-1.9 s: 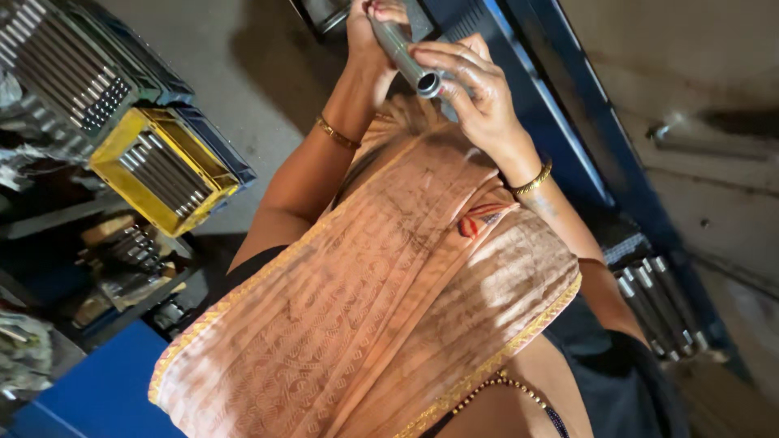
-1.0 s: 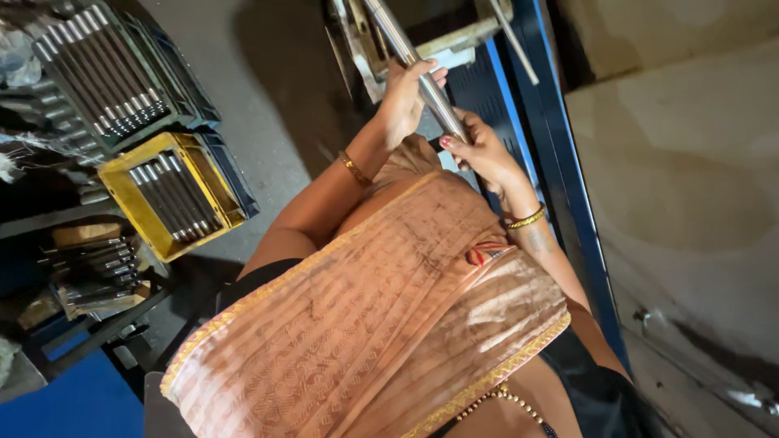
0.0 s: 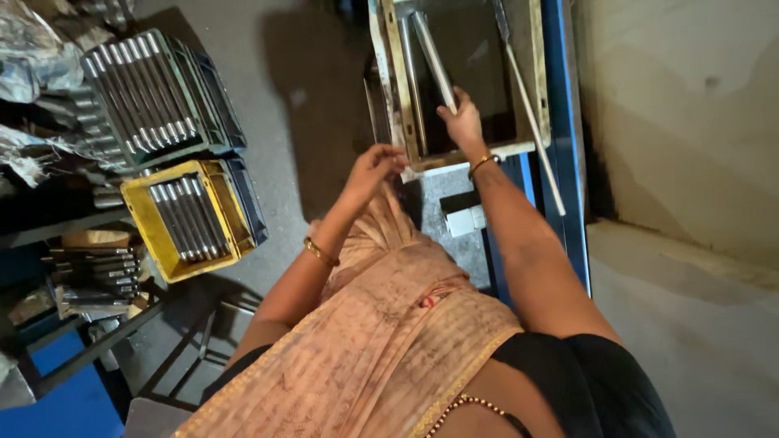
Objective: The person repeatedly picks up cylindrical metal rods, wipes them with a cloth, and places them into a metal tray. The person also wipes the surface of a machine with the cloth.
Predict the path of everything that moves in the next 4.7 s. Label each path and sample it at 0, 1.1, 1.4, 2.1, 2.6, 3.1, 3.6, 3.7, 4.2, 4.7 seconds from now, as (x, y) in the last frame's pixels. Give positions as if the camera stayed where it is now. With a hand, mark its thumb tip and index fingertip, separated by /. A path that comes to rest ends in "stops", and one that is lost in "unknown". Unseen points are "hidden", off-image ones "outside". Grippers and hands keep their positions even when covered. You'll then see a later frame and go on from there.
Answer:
left hand: (394, 159)/(401, 153) (399, 156)/(407, 150) (420, 150)/(428, 145) (503, 170)/(514, 169) (558, 235)/(567, 236) (583, 319)/(586, 323) (562, 294)/(566, 294) (558, 288)/(562, 288) (499, 271)/(504, 270) (472, 310)/(477, 309)
right hand: (434, 104)/(455, 78) (442, 117)/(441, 100) (454, 127)/(458, 113) (542, 189)/(555, 179) (563, 261)/(573, 252) (547, 342)/(554, 337) (568, 346)/(573, 341) (570, 341)/(575, 336) (541, 330)/(543, 325) (505, 370)/(509, 365)

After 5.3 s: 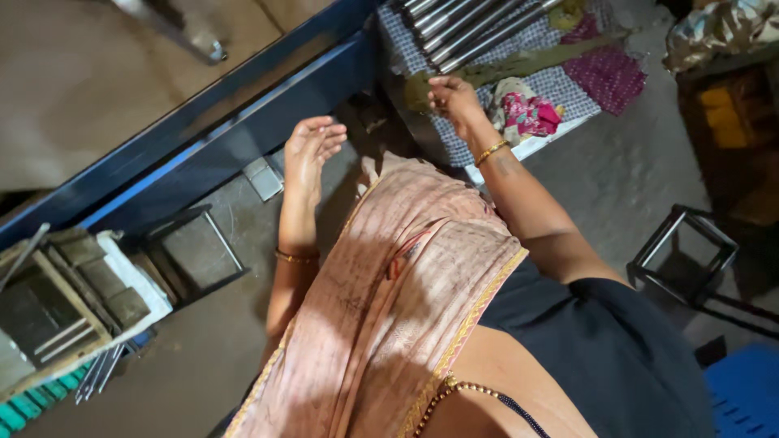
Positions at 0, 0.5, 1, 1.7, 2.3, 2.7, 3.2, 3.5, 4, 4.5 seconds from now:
beige and pink cloth rag: (525, 112) (517, 114) (487, 14) (360, 108) (358, 114) (375, 114) (333, 107) (379, 95) (396, 90) (414, 97)
left hand: (321, 128)/(328, 122) (364, 102)/(371, 96) (368, 112)/(375, 103) (369, 86)/(368, 70) (357, 85)/(357, 75) (368, 87)/(368, 80) (349, 80)/(337, 73) (393, 62)/(381, 47) (431, 96)/(420, 68) (420, 98)/(395, 69)
right hand: (430, 84)/(426, 75) (481, 127)/(495, 98) (496, 33)/(482, 26) (400, 60)/(352, 79) (396, 91)/(385, 90) (371, 102)/(350, 74) (377, 85)/(365, 68) (380, 64)/(358, 63) (380, 80)/(359, 68) (387, 97)/(377, 68)

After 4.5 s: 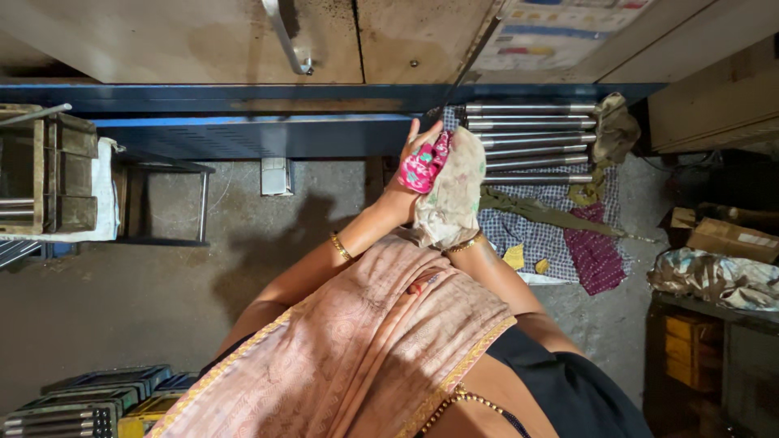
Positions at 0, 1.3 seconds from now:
beige and pink cloth rag: (443, 183) (493, 188)
left hand: (447, 186)/(440, 153) (373, 91)/(385, 80)
right hand: (422, 169)/(427, 144) (482, 179)/(494, 180)

